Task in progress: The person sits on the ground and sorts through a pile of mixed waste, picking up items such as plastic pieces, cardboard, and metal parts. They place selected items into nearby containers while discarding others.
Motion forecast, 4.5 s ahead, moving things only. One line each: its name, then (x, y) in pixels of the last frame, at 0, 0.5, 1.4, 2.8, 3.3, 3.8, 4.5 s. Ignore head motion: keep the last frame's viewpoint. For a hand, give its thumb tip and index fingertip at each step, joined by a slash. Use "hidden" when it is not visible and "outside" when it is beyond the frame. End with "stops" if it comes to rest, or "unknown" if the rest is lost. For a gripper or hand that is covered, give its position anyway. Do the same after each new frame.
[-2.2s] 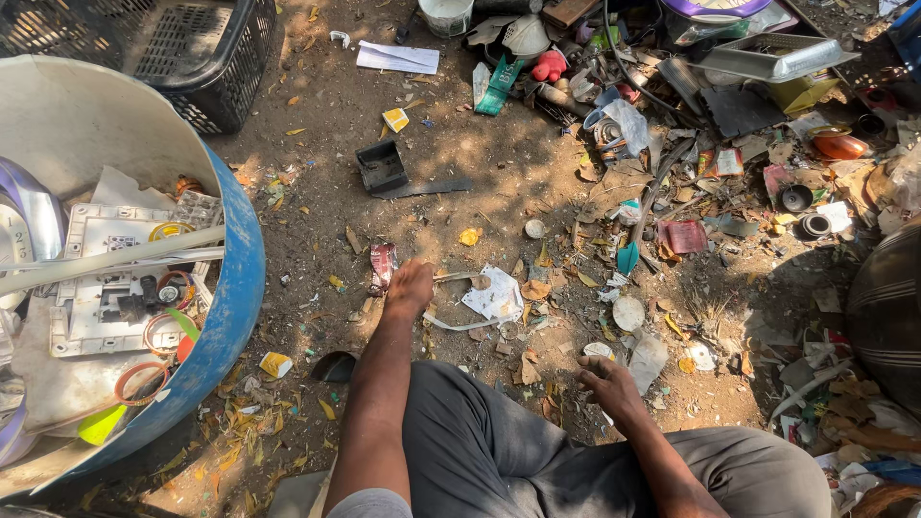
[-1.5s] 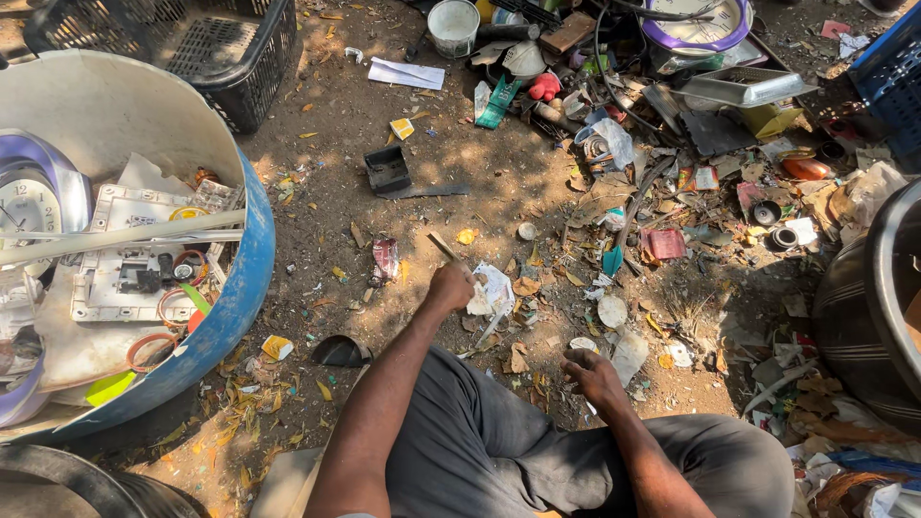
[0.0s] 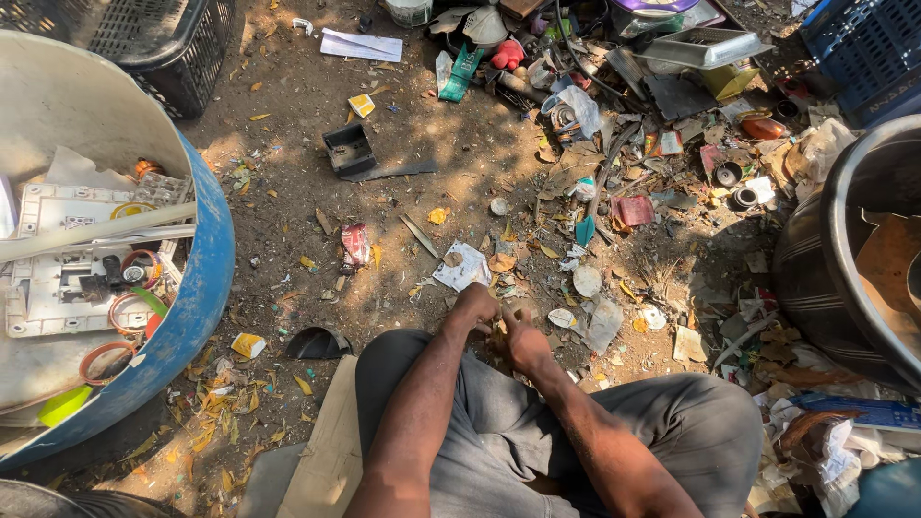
left hand: (498, 308)/(496, 309) (486, 307)/(482, 303) (479, 263)/(478, 253) (547, 327)/(526, 337) (536, 338)/(535, 338) (519, 333)/(515, 332) (541, 325)/(534, 325)
right hand: (493, 343)/(505, 312) (651, 331)/(655, 326) (587, 309)/(587, 314) (581, 307)/(589, 299) (582, 323)/(588, 316) (545, 343)/(556, 347) (554, 318)/(554, 322)

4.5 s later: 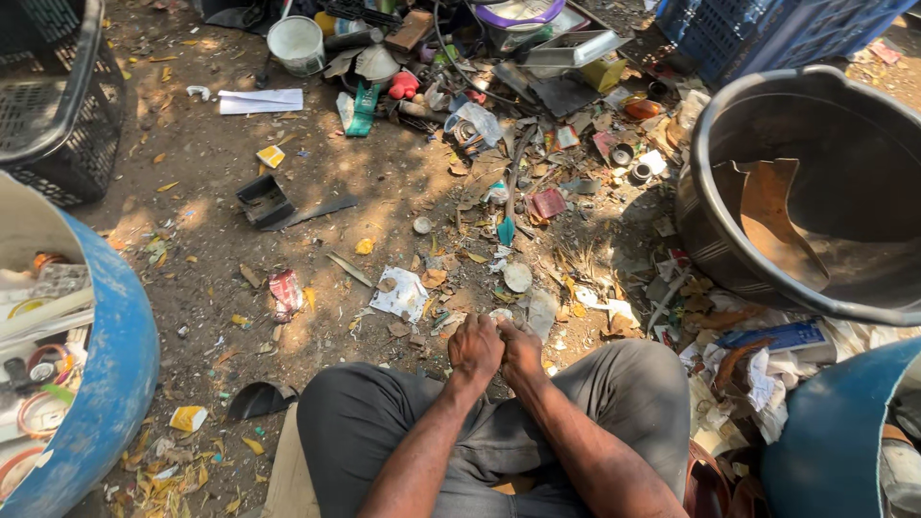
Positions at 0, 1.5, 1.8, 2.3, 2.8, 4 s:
small brass disc: hidden hidden hidden hidden (395, 295) (384, 316)
left hand: (489, 328)/(483, 330) (373, 286)/(378, 280) (391, 283)/(394, 277) (407, 278)/(410, 274) (379, 265)/(402, 267) (368, 284)/(390, 289)
right hand: (502, 320)/(503, 324) (507, 301)/(500, 313) (453, 317)/(457, 311) (484, 279)/(487, 282) (503, 298)/(503, 294) (902, 456)/(882, 501)

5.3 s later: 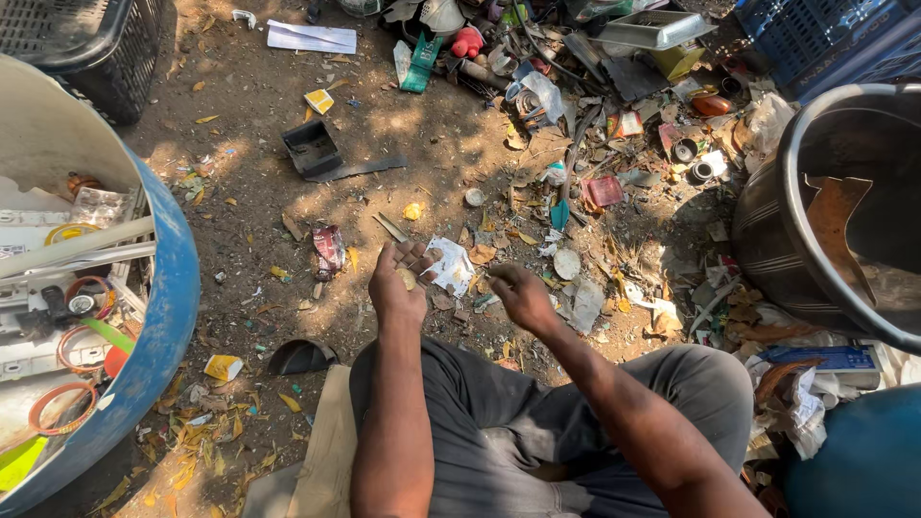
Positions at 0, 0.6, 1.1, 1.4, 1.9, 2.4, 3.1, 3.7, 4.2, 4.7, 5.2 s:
white card with a hole: (449, 266) (449, 266) (449, 266) (449, 266) (449, 266) (437, 255) (729, 305) (729, 305) (729, 305) hidden hidden
left hand: (386, 247)/(407, 247) (420, 231)/(440, 240) (439, 237)/(452, 247) (437, 238)/(451, 247) (441, 240)/(452, 250) (373, 240)/(381, 238) (403, 230)/(410, 233) (414, 234)/(421, 236) (422, 236)/(429, 243) (433, 235)/(440, 243) (428, 232)/(435, 238)
right hand: (495, 283)/(493, 277) (511, 269)/(509, 265) (551, 278)/(549, 283) (648, 282)/(647, 292) (602, 251)/(608, 255) (433, 294)/(441, 257) (564, 319)/(556, 307) (609, 315)/(597, 303) (634, 319)/(620, 288) (732, 373)/(737, 368) (513, 366)/(487, 353)

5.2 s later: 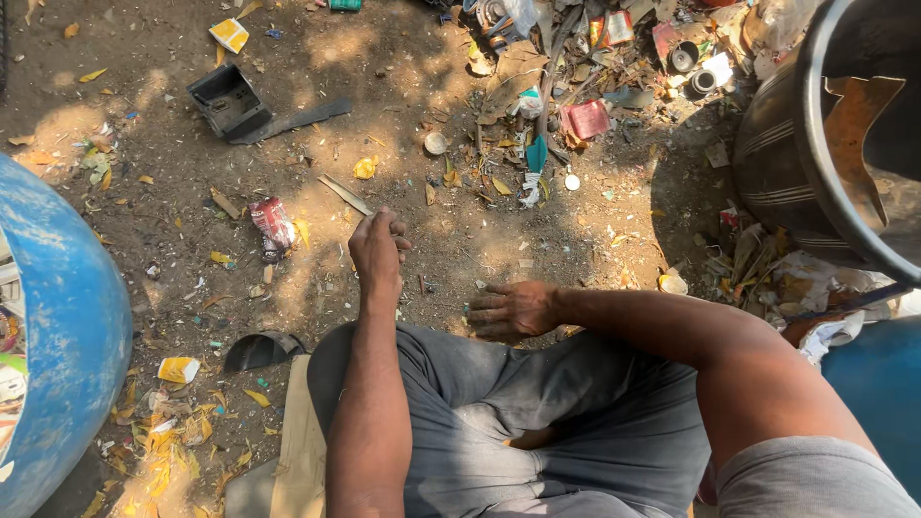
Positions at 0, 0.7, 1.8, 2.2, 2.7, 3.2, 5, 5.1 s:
flat beige strip: (345, 194) (345, 194) (345, 194) (345, 194) (345, 194) (345, 194) hidden outside
small brass disc: hidden hidden (407, 258) hidden hidden hidden (329, 287) (329, 283)
left hand: (385, 211)/(396, 216) (394, 211)/(405, 218) (395, 212)/(419, 223) (463, 267)/(464, 276) (472, 282)/(470, 285) (464, 242)/(462, 243) (281, 259)/(315, 249) (287, 255)/(320, 249)
right hand: (501, 344)/(472, 332) (491, 331)/(473, 314) (517, 325)/(529, 323) (515, 316)/(521, 309) (514, 277)/(520, 271) (495, 240)/(480, 250) unknown

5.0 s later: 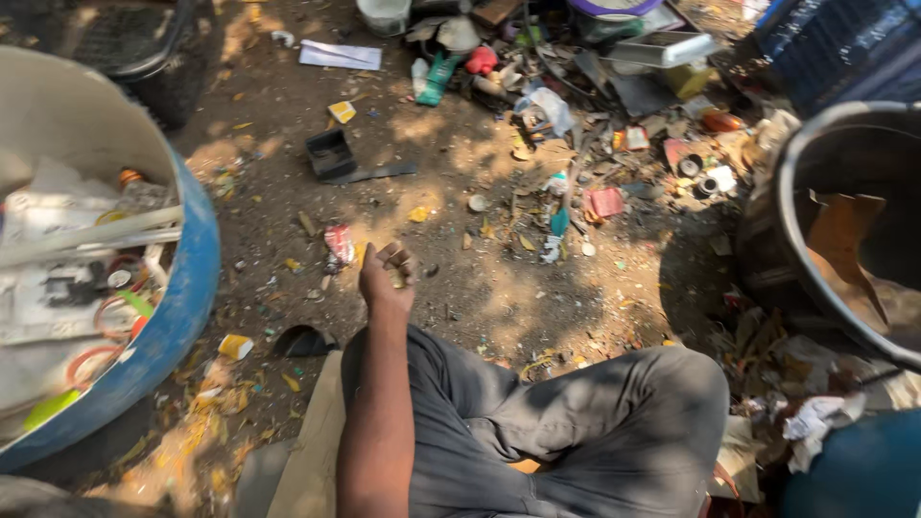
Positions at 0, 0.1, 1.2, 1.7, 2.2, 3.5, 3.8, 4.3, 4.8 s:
black plastic box: (331, 154) (331, 154) (331, 154) (331, 154) (331, 154) (331, 154) (373, 138) (425, 233) (65, 233)
flat beige strip: hidden outside (721, 342) (339, 397) hidden hidden hidden hidden hidden
small brass disc: (396, 278) (396, 275) (416, 274) hidden hidden hidden hidden hidden hidden
left hand: (367, 245)/(394, 245) (372, 244)/(397, 247) (396, 239)/(417, 245) (425, 234)/(444, 243) (454, 234)/(493, 241) (372, 164)/(352, 142) (380, 156)/(370, 158) (422, 237)/(411, 233) (233, 215)/(177, 195)

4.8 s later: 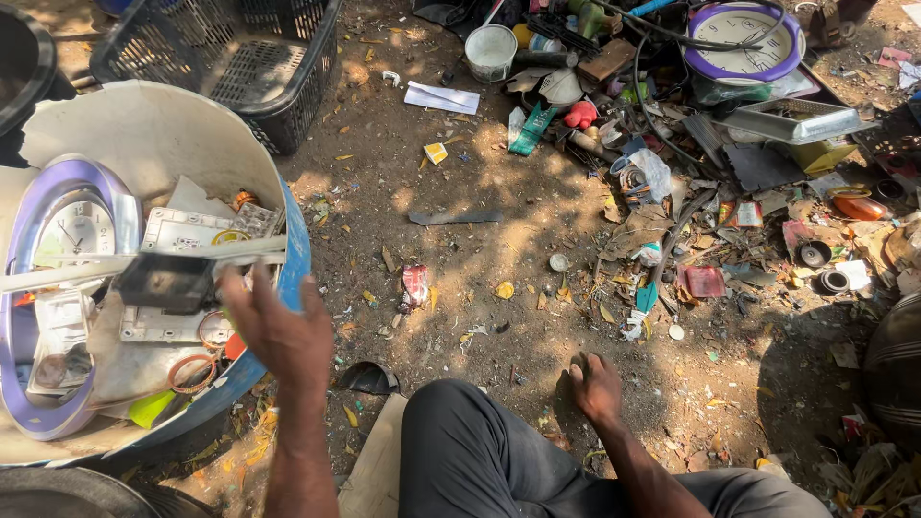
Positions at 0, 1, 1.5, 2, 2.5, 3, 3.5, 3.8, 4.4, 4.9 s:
black plastic box: (166, 282) (220, 355) (220, 355) (220, 355) (220, 355) (225, 347) (165, 324) (340, 269) (566, 368) (747, 448)
small off-white bottle cap: (558, 262) (492, 242) (473, 291) (432, 394) hidden hidden hidden hidden hidden hidden
curved black plastic piece: (366, 378) (366, 378) (366, 378) (366, 378) (366, 378) (366, 378) (366, 378) (349, 378) (315, 377) (670, 472)
left hand: (309, 281)/(263, 262) (548, 330)/(543, 331) (544, 313)/(532, 321) (494, 309)/(507, 311) (250, 318)/(206, 272) (244, 363)/(223, 379) (191, 344)/(175, 324) (352, 292)/(353, 275) (326, 389)/(321, 398) (668, 463)/(680, 434)
right hand: (572, 367)/(583, 354) (491, 244)/(493, 244) (558, 298)/(555, 301) (442, 397)/(442, 362) (613, 390)/(625, 366) (564, 393)/(568, 369) (362, 379)/(370, 380) (385, 336)/(392, 327) (586, 375)/(581, 371) (786, 478)/(778, 454)

